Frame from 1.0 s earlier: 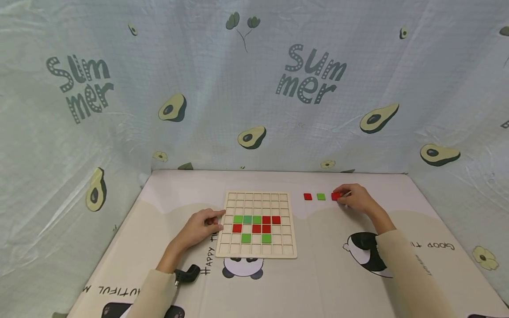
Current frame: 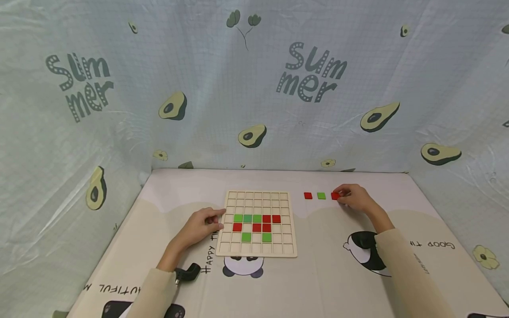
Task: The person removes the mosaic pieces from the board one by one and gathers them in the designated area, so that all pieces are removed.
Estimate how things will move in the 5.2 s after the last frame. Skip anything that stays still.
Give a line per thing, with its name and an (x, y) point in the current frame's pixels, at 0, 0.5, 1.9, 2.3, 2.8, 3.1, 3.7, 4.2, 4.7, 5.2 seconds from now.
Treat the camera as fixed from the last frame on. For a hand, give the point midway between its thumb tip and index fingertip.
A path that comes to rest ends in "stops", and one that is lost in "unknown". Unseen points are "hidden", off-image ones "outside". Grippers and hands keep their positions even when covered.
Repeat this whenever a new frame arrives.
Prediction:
right hand: (333, 196) (332, 196) (323, 195) (307, 198) (283, 201) (270, 203) (248, 207) (236, 213) (234, 216) (235, 219)

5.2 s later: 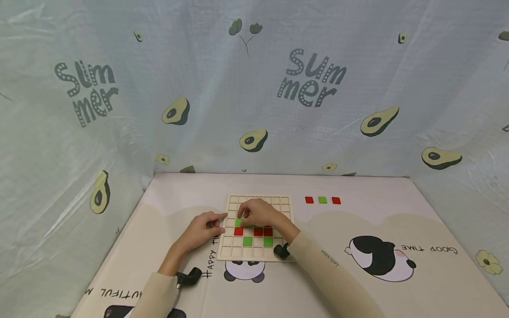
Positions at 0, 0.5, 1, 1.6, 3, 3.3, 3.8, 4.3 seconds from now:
right hand: (236, 223) (236, 223) (237, 223) (237, 223) (234, 223) (235, 222) (236, 221) (244, 216)

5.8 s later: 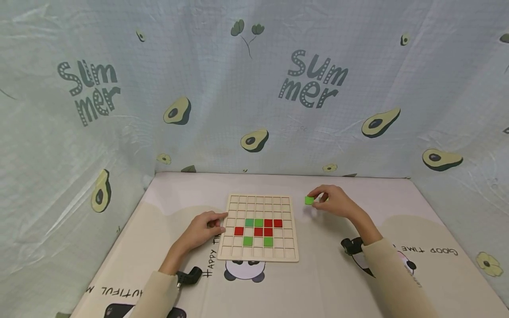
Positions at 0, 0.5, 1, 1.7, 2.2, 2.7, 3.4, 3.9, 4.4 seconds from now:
light green square mosaic tile: (309, 201) (327, 198) (340, 200) (351, 202) stops
right hand: (308, 202) (325, 200) (338, 200) (349, 203) (349, 203) (348, 202) (348, 202) (347, 202) (337, 200)

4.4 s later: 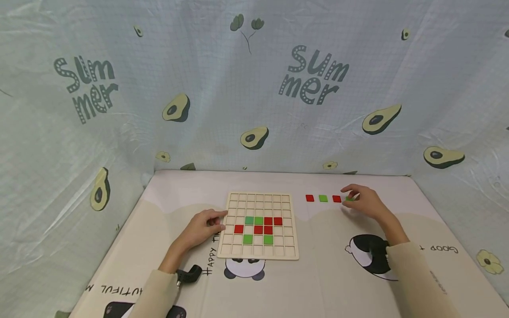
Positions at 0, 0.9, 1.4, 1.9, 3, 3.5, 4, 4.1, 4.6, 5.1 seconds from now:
teal green square mosaic tile: (249, 221) (249, 221) (249, 221) (249, 221) (249, 221) (249, 221) (249, 220) (249, 220) (249, 218) (258, 212)
right hand: (338, 198) (289, 206) (270, 209) (254, 212) (246, 222) (246, 222) (245, 221) (245, 221) (245, 219) (255, 212)

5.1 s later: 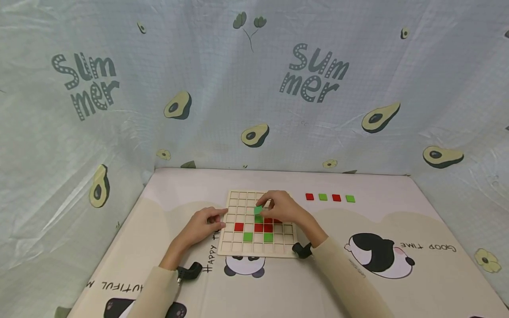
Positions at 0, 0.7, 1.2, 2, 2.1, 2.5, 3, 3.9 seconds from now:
teal green square mosaic tile: (258, 210) (293, 207) (310, 206) stops
right hand: (255, 210) (291, 209) (308, 207) stops

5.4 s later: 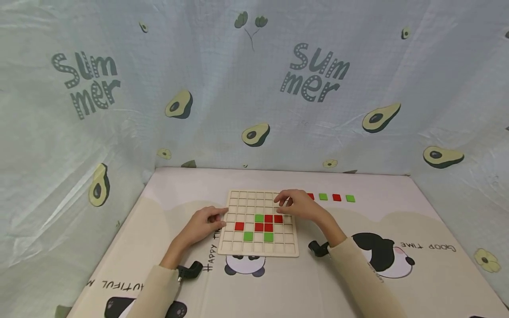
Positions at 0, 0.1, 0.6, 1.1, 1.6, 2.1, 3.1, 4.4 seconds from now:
light green square mosaic tile: (259, 218) (259, 218) (259, 218) (259, 218) (259, 219) (259, 219) (259, 217) (276, 212)
right hand: (273, 207) (270, 208) (261, 211) (257, 217) (257, 219) (257, 218) (256, 218) (274, 212)

